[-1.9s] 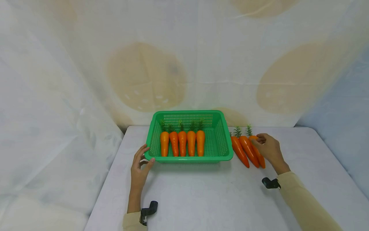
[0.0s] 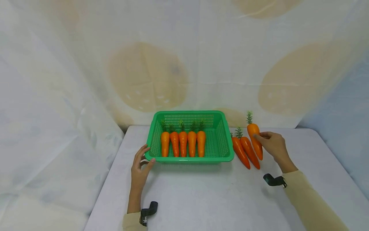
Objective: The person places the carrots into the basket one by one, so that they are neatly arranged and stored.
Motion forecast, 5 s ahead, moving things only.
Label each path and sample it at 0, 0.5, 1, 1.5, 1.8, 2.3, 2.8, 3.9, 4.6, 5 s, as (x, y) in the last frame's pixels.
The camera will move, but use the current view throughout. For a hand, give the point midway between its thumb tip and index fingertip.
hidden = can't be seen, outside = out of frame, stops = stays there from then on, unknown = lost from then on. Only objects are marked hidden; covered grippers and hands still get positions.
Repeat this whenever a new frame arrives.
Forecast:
orange toy carrot: (255, 140) (243, 136) (230, 134) (220, 133) (213, 145) stops
orange toy carrot: (250, 152) (250, 152) (250, 152) (250, 152) (250, 152) (250, 152) (250, 152) (254, 150) (252, 142) (243, 136)
right hand: (258, 135) (245, 130) (232, 129) (223, 128) (223, 128) (241, 128) (251, 139) (255, 146) (253, 137) (245, 132)

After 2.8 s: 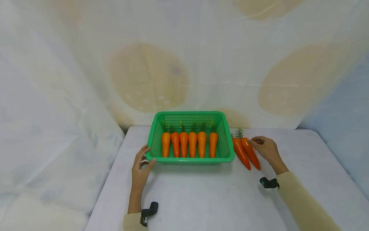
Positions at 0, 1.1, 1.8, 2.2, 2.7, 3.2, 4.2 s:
orange toy carrot: (250, 153) (254, 150) (252, 143) (243, 137) (229, 133) (212, 132) (192, 139)
right hand: (251, 140) (255, 147) (253, 138) (245, 133) (229, 128) (214, 127) (194, 135)

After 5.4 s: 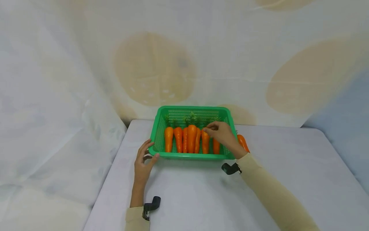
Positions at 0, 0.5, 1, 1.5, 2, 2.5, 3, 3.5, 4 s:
orange toy carrot: (244, 145) (244, 145) (244, 145) (244, 145) (247, 150) (248, 146) (250, 140) (244, 133) (234, 130)

